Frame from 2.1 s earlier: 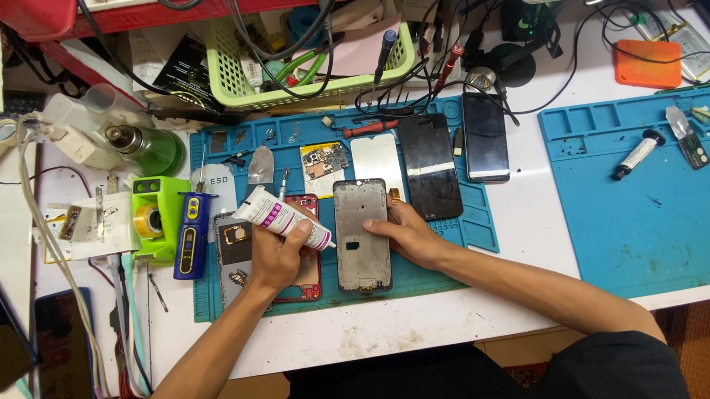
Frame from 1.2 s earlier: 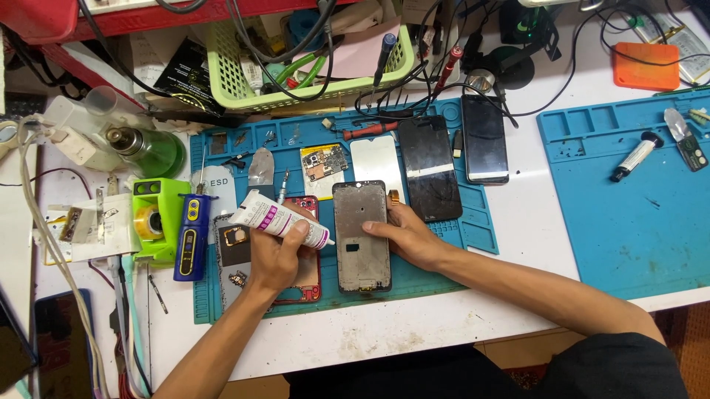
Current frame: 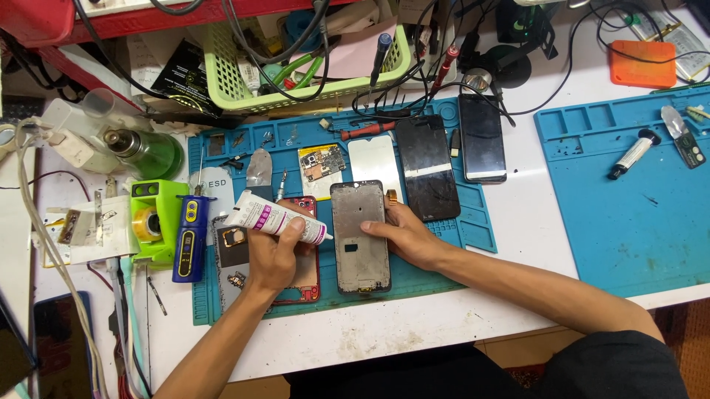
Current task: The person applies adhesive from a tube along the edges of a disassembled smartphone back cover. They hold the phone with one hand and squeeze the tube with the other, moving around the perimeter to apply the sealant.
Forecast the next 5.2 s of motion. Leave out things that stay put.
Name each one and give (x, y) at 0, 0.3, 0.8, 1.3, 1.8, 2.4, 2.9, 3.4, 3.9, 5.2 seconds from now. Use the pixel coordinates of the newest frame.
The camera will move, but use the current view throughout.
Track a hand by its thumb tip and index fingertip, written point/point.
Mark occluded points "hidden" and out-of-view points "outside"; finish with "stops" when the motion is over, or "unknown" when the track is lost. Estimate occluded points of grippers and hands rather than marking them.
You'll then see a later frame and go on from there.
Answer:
white and purple adhesive tube: (281, 219) (279, 218) (280, 218) (282, 220) (280, 222) (279, 216) (274, 214) (284, 215) (295, 223) (296, 225)
grey metal phone frame: (361, 236) (361, 236) (361, 236) (360, 236) (362, 235) (361, 226) (359, 222) (369, 206) stops
left hand: (300, 221)/(313, 222) (298, 220)/(311, 221) (301, 219)/(314, 222) (302, 223)/(313, 227) (301, 226)/(312, 228) (267, 212)/(310, 205) (268, 209)/(304, 211) (299, 216)/(318, 212) (311, 223)/(327, 230) (313, 226)/(323, 232)
right hand: (359, 224)/(352, 210) (359, 223)/(352, 210) (359, 224)/(352, 211) (359, 223)/(352, 210) (358, 238)/(354, 215) (371, 207)/(361, 189) (367, 227)/(354, 213) (363, 247)/(361, 214) (369, 245)/(361, 213) (369, 243)/(359, 212)

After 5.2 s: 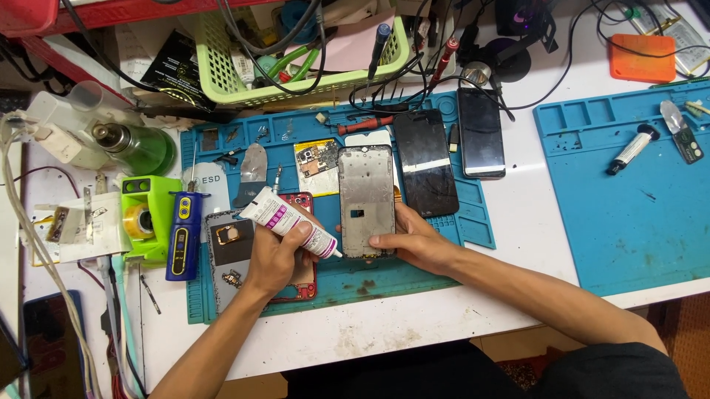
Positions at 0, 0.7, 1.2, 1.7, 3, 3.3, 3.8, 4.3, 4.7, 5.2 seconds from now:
left hand: (310, 223)/(319, 229) (305, 224)/(318, 228) (303, 223)/(317, 226) (299, 223)/(315, 225) (297, 222)/(315, 222) (297, 220)/(314, 218) (294, 219)/(313, 218) stops

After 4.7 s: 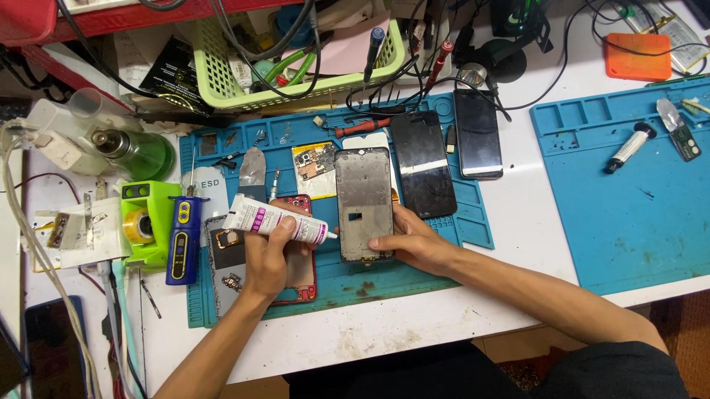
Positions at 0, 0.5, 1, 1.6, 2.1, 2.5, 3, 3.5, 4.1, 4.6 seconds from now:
white and purple adhesive tube: (280, 222) (278, 220) (277, 219) (282, 224) (284, 226) (286, 226) (270, 223) (290, 232) (302, 229) (307, 231)
grey metal phone frame: (364, 204) (364, 204) (363, 204) (364, 204) (363, 204) (364, 204) (363, 207) (404, 176) (422, 193) (421, 193)
left hand: (291, 220)/(310, 218) (289, 219)/(309, 215) (285, 216)/(307, 214) (296, 224)/(312, 227) (298, 227)/(314, 228) (300, 228)/(315, 229) (280, 225)/(303, 220) (304, 229)/(318, 219) (321, 227)/(333, 214) (329, 231)/(338, 217)
right hand: (364, 243)/(354, 214) (369, 245)/(364, 217) (369, 246)/(364, 218) (367, 243)/(358, 215) (364, 244)/(356, 214) (369, 246)/(363, 215) (373, 252)/(365, 217) (382, 215)/(389, 192) stops

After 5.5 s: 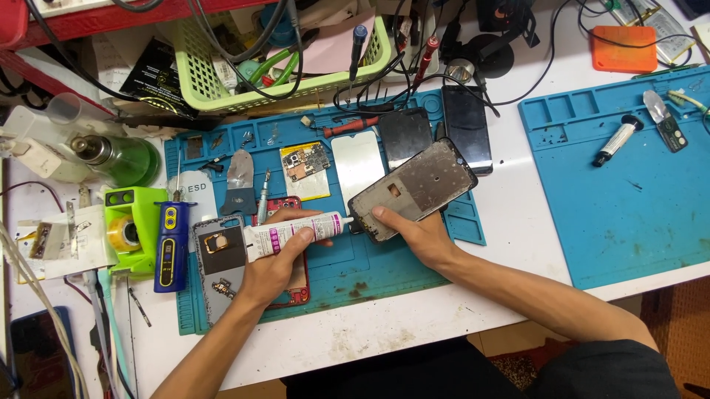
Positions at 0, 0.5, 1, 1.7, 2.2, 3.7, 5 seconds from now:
left hand: (315, 231)/(323, 217) (316, 231)/(325, 219) (315, 231)/(325, 219) (314, 230)/(324, 218) (311, 227)/(320, 215) (307, 225)/(314, 207) (305, 222)/(311, 203)

